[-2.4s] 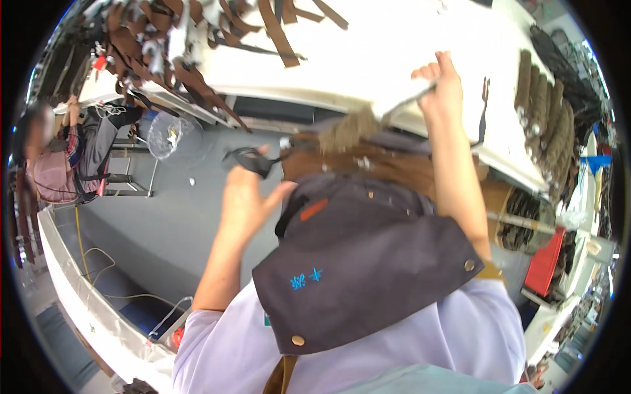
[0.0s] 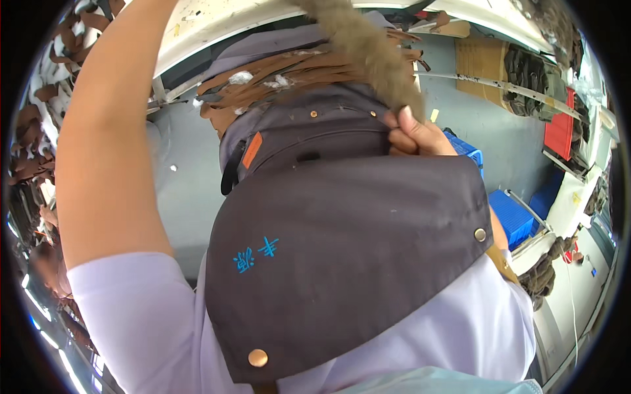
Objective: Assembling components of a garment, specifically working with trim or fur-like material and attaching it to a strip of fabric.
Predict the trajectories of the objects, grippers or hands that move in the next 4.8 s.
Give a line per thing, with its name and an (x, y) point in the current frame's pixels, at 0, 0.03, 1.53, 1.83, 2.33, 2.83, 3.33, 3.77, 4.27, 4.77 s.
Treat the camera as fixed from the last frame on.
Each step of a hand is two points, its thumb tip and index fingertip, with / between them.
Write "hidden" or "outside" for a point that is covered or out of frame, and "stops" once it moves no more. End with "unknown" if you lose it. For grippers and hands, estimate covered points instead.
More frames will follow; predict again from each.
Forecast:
brown fur tube: (363, 49) (378, 44) outside outside outside outside outside outside outside outside
right hand: (403, 106)/(407, 130) (416, 108)/(415, 130) outside outside outside outside outside outside outside outside

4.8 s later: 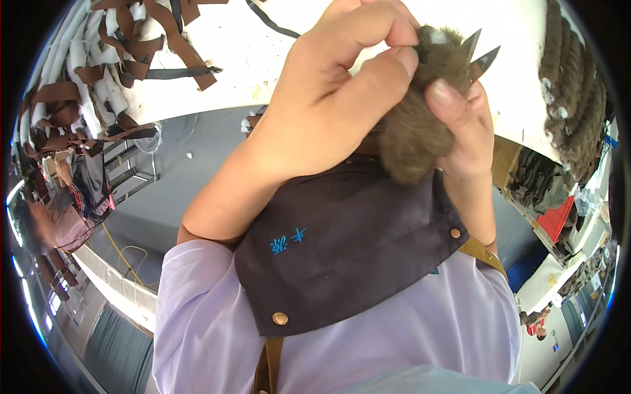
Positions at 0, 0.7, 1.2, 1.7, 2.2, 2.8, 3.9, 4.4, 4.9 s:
brown fur tube: (419, 110) (409, 104) (425, 64) (392, 105) (389, 121) (385, 112) (406, 123) (412, 129) (397, 91)
long black ribbon with brown end: (286, 32) (296, 29) (306, 39) (304, 38) (307, 42) (303, 44) (264, 20) (299, 60) (288, 41)
red thread snips: (473, 65) (490, 105) (463, 103) (453, 111) (446, 111) (434, 111) (471, 86) (462, 66) (442, 115)
left hand: (410, 58)/(410, 46) (397, 50)/(408, 60) (410, 59)/(422, 74) (388, 52)/(393, 55) (410, 76)/(418, 74) (400, 68)/(397, 84) (409, 69)/(380, 70) (412, 73)/(420, 91) (384, 50)/(398, 50)
right hand: (437, 78)/(408, 51) (527, 117)/(451, 112) (491, 85)/(443, 131) (480, 98)/(432, 151) (464, 100)/(431, 145) (447, 93)/(426, 143) (416, 92)/(449, 94) (436, 79)/(426, 54) (472, 103)/(419, 154)

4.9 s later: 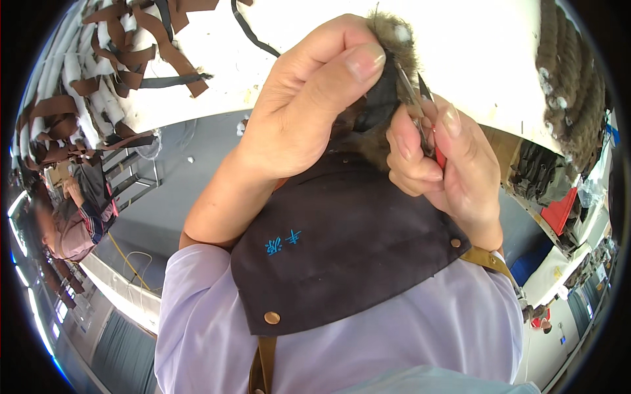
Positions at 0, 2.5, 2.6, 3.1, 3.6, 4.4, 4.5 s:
brown fur tube: (392, 89) hidden hidden (549, 37) stops
long black ribbon with brown end: (268, 48) (321, 100) (328, 141) (340, 147) (319, 138) hidden hidden
red thread snips: (424, 116) (522, 99) stops
left hand: (364, 51)/(383, 49) (379, 147)/(398, 117) (293, 148)/(307, 126) (246, 162)/(244, 140) (261, 67)/(239, 69) outside outside
right hand: (460, 100)/(406, 155) (446, 124)/(445, 108) (473, 135)/(474, 130) (450, 140)/(450, 139) (457, 134)/(452, 131) (432, 69)/(428, 62) (431, 70)/(429, 60)

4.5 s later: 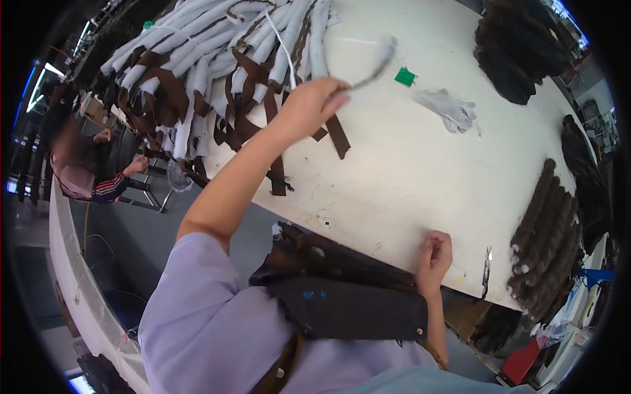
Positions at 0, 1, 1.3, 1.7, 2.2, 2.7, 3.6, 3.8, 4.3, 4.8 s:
red thread snips: (487, 266) (498, 258) (500, 256) (418, 275) (376, 267) (374, 263) (372, 257) (380, 260) (413, 241) (437, 224)
white inside-out fur tube with brown strip: (370, 75) (342, 209) (354, 219) (368, 221) (351, 228) (345, 213) (355, 237) (361, 245) (346, 225) (345, 199)
left hand: (342, 98)/(342, 88) (344, 189)/(360, 194) (367, 192)/(380, 193) (380, 213)/(394, 212) (368, 206)/(383, 196) (364, 204)/(374, 228) (357, 174)/(361, 199) (355, 178)/(362, 208) (354, 185)/(366, 210) (339, 169)/(361, 186)
right hand: (427, 243)/(428, 237) (458, 243)/(475, 230) (496, 263)/(504, 253) (426, 264)/(406, 261) (379, 267)/(370, 271) (367, 260)/(374, 258) (371, 265)/(375, 261) (372, 262)/(378, 263) (360, 252)/(378, 253) (427, 232)/(438, 227)

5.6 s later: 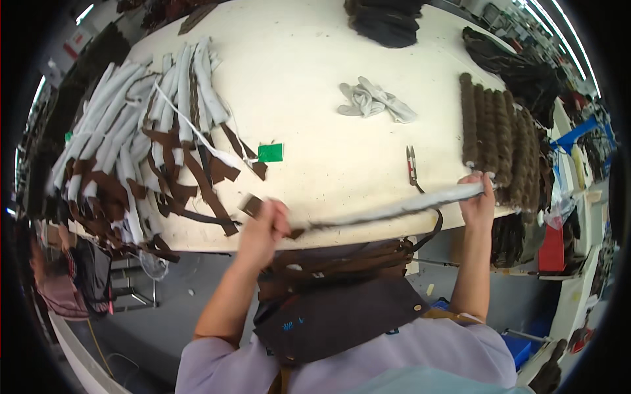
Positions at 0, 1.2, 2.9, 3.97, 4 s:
white inside-out fur tube with brown strip: (399, 208) (415, 265) (381, 311) (408, 267) (406, 266)
left hand: (270, 200)/(286, 213) (390, 324)/(380, 329) (359, 365)/(339, 358) (362, 325)/(351, 322) (362, 328)/(352, 324)
right hand: (490, 173)/(484, 176) (453, 239)/(441, 244) (452, 245)/(443, 249) (432, 232)/(429, 237) (429, 231)/(425, 236)

